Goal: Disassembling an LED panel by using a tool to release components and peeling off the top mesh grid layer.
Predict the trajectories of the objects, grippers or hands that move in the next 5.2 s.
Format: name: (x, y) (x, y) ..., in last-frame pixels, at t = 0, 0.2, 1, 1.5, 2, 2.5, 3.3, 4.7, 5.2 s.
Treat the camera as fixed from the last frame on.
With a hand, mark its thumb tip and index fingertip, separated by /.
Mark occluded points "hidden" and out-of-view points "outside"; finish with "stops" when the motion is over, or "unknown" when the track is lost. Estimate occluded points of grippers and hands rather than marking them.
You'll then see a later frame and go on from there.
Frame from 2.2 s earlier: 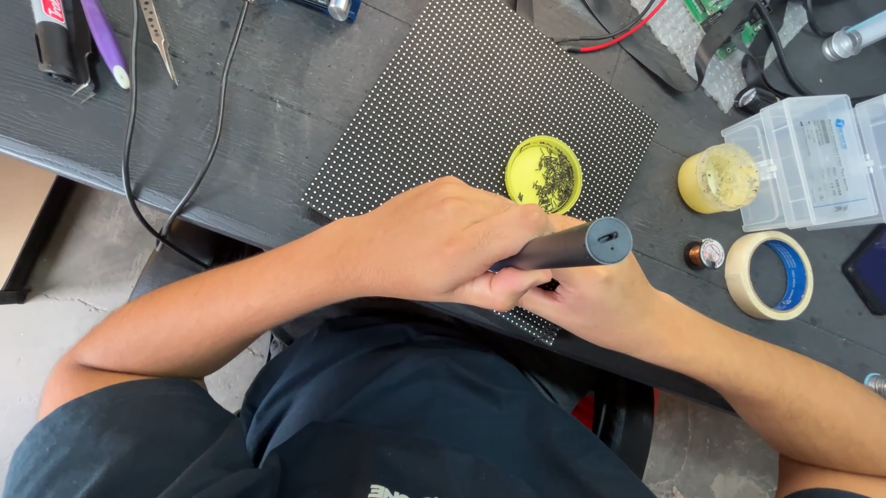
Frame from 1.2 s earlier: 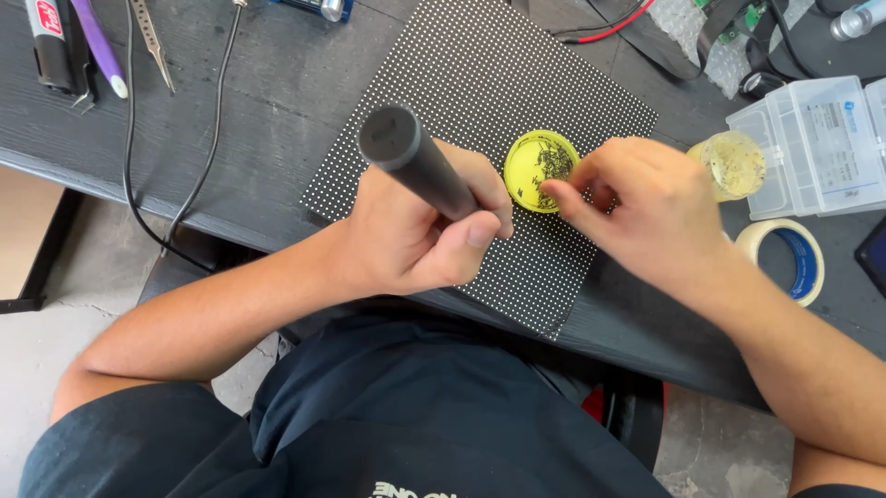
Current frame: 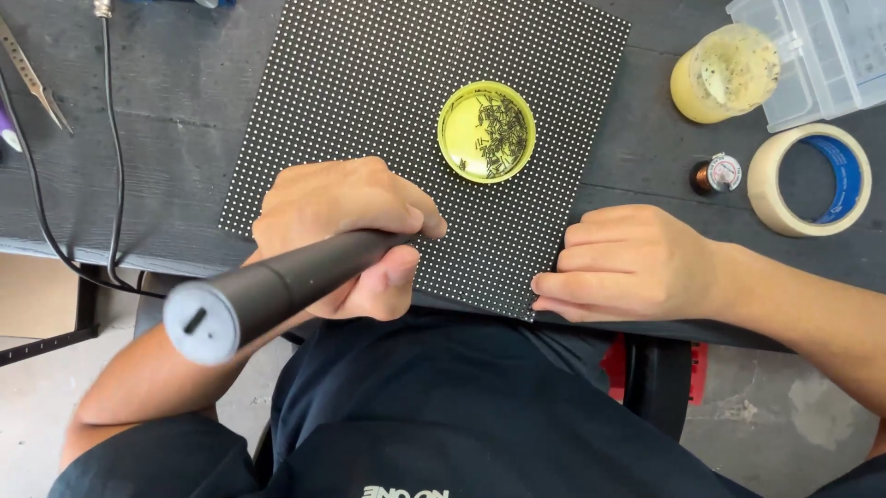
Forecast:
dark gray electric screwdriver: (316, 271) (440, 241) (545, 271) (572, 280) (568, 272) (568, 274) (562, 276) (550, 290) (413, 212)
left hand: (415, 249)/(418, 229) (491, 279)/(496, 274) (543, 306)/(547, 263) (540, 306)/(554, 272) (538, 304)/(555, 273) (535, 309)/(540, 282) (529, 314)/(542, 280) (532, 329)/(548, 278) (454, 286)/(498, 256)
right hand: (535, 305)/(539, 281) (532, 309)/(538, 284) (541, 308)/(587, 285) (535, 306)/(564, 278) (533, 307)/(582, 283) (531, 307)/(574, 287) (528, 318)/(565, 291) (518, 293)/(527, 283) (506, 274)/(530, 267)

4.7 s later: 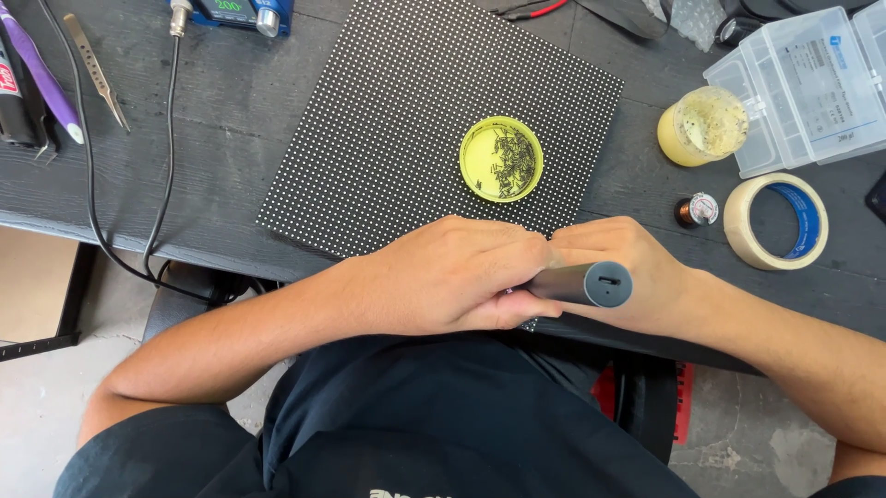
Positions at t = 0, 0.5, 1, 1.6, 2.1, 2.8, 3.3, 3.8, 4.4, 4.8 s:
dark gray electric screwdriver: (562, 284) (457, 204) (382, 211) (397, 235) (393, 233) (418, 228) (506, 217) (567, 249) (541, 234) (574, 270)
left hand: (547, 315)/(560, 275) (493, 261)/(521, 249) (447, 250)/(479, 222) (478, 255)/(486, 219) (481, 254)/(489, 219) (499, 252)/(505, 214) (563, 255)/(562, 246) (595, 270)/(603, 234) (578, 264)/(587, 231) (599, 287)/(600, 254)
right hand: (527, 297)/(535, 289) (517, 279)/(539, 274) (537, 225)/(540, 210) (529, 318)/(545, 287) (532, 317)/(548, 288) (536, 308)/(539, 293) (557, 294)/(555, 294) (571, 311)/(561, 301) (569, 316)/(557, 299) (570, 317)/(559, 312)

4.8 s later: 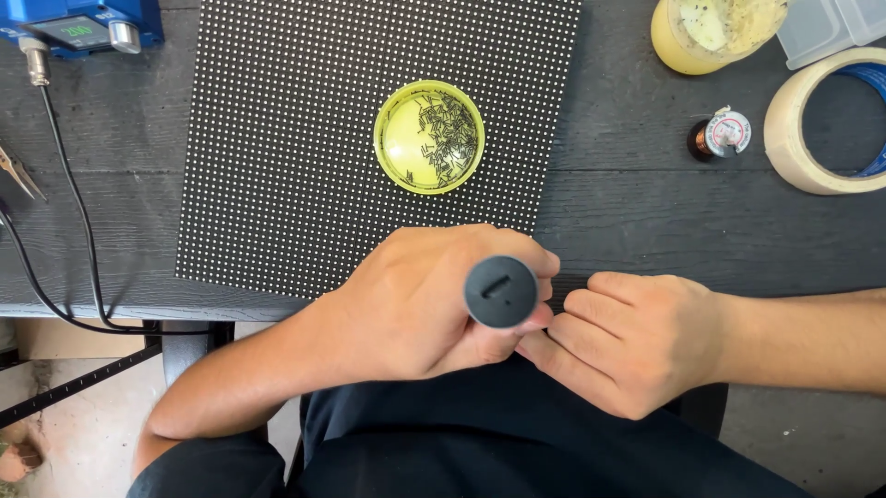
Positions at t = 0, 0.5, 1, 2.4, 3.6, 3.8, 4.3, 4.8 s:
dark gray electric screwdriver: (504, 295) (561, 364) (536, 324) (561, 318) (537, 321) (537, 320) (543, 328) (563, 344)
left hand: (536, 316)/(540, 265) (540, 352)/(556, 296) (538, 343)/(555, 285) (545, 342)/(561, 291) (534, 342)/(553, 280) (531, 345)/(553, 279) (540, 344)/(555, 287) (549, 343)/(561, 293)
right hand: (533, 331)/(522, 323) (555, 344)/(590, 360) (555, 325)/(588, 345) (545, 333)/(594, 349) (538, 341)/(586, 342) (535, 342)/(584, 340) (548, 340)/(588, 343) (583, 333)/(607, 358)

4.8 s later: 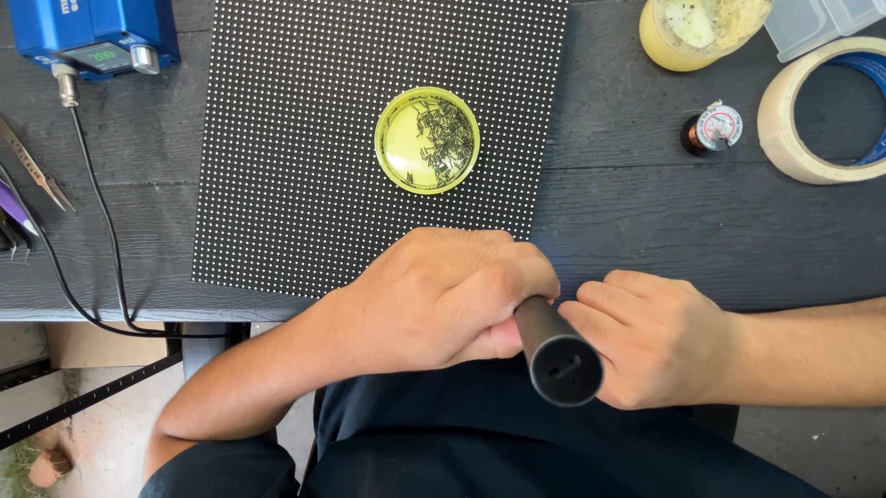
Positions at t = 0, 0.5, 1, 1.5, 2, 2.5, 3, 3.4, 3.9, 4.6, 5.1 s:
dark gray electric screwdriver: (547, 335) (547, 331) (543, 329) (540, 329) (541, 330) (538, 329) (530, 330) (504, 338) (131, 282) (156, 238) (353, 313)
left hand: (531, 333)/(546, 287) (538, 329)/(546, 287) (541, 321)/(545, 288) (541, 329)/(547, 287) (541, 325)/(547, 289) (538, 339)/(547, 290) (533, 342)/(544, 290) (526, 334)/(541, 293) (270, 279)/(286, 224) (235, 270)/(322, 242) (368, 362)/(385, 327)
right hand: (574, 327)/(601, 352) (575, 327)/(608, 359) (577, 323)/(614, 358) (580, 324)/(611, 357) (577, 325)/(614, 357) (578, 321)/(612, 358) (566, 317)/(599, 346) (534, 332)/(550, 322) (520, 290)/(497, 280) (497, 300)/(492, 291) (501, 301)/(488, 294)

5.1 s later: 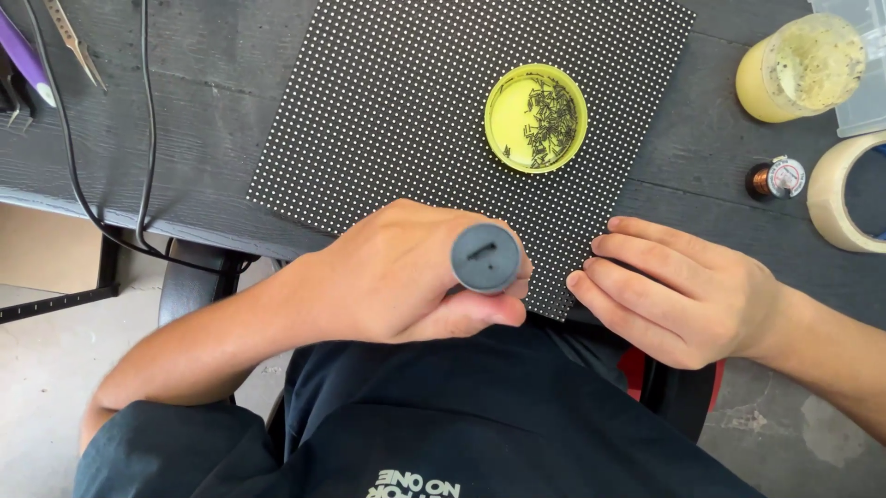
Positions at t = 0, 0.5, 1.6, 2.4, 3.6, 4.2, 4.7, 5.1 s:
dark gray electric screwdriver: (489, 266) (492, 268) (546, 338) (544, 339) (531, 333) (524, 328) (513, 326) (474, 278)
left hand: (514, 316)/(508, 288) (515, 319)/(512, 279) (530, 346)/(537, 303) (533, 347)/(534, 303) (526, 344)/(536, 301) (521, 343)/(536, 298) (516, 340)/(535, 292) (546, 315)/(559, 279)
right hand: (594, 289)/(578, 280) (594, 287)/(580, 278) (591, 289)/(581, 280) (595, 290)/(581, 281) (596, 286)/(585, 278) (595, 286)/(587, 278) (596, 290)/(586, 282) (596, 315)/(580, 300)

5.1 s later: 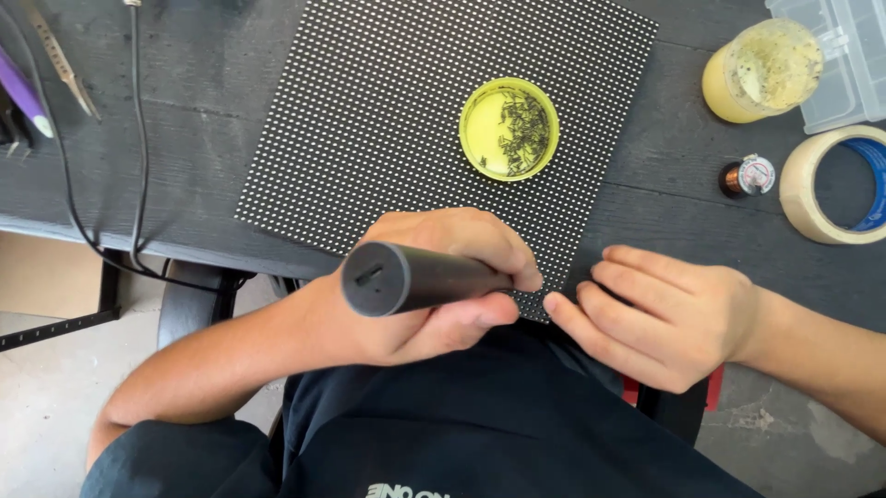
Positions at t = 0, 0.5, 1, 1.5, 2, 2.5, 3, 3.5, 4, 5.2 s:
dark gray electric screwdriver: (443, 279) (599, 255) (599, 252) (640, 301) (617, 277) (604, 277) (604, 270) (604, 271) (610, 276) (701, 332)
left hand: (509, 311)/(526, 278) (612, 287)/(595, 266) (619, 286)/(599, 264) (625, 302)/(631, 268) (618, 293)/(610, 264) (612, 287)/(608, 262) (609, 286)/(604, 261) (611, 287)/(605, 263) (617, 287)/(608, 267) (661, 330)/(658, 282)
right hand: (572, 313)/(557, 299) (580, 315)/(577, 311) (582, 311)/(583, 309) (595, 314)/(599, 322) (590, 310)/(585, 309) (590, 313)/(592, 312) (584, 308)/(603, 314) (580, 323)/(607, 320) (581, 320)/(630, 333) (587, 335)/(627, 336)

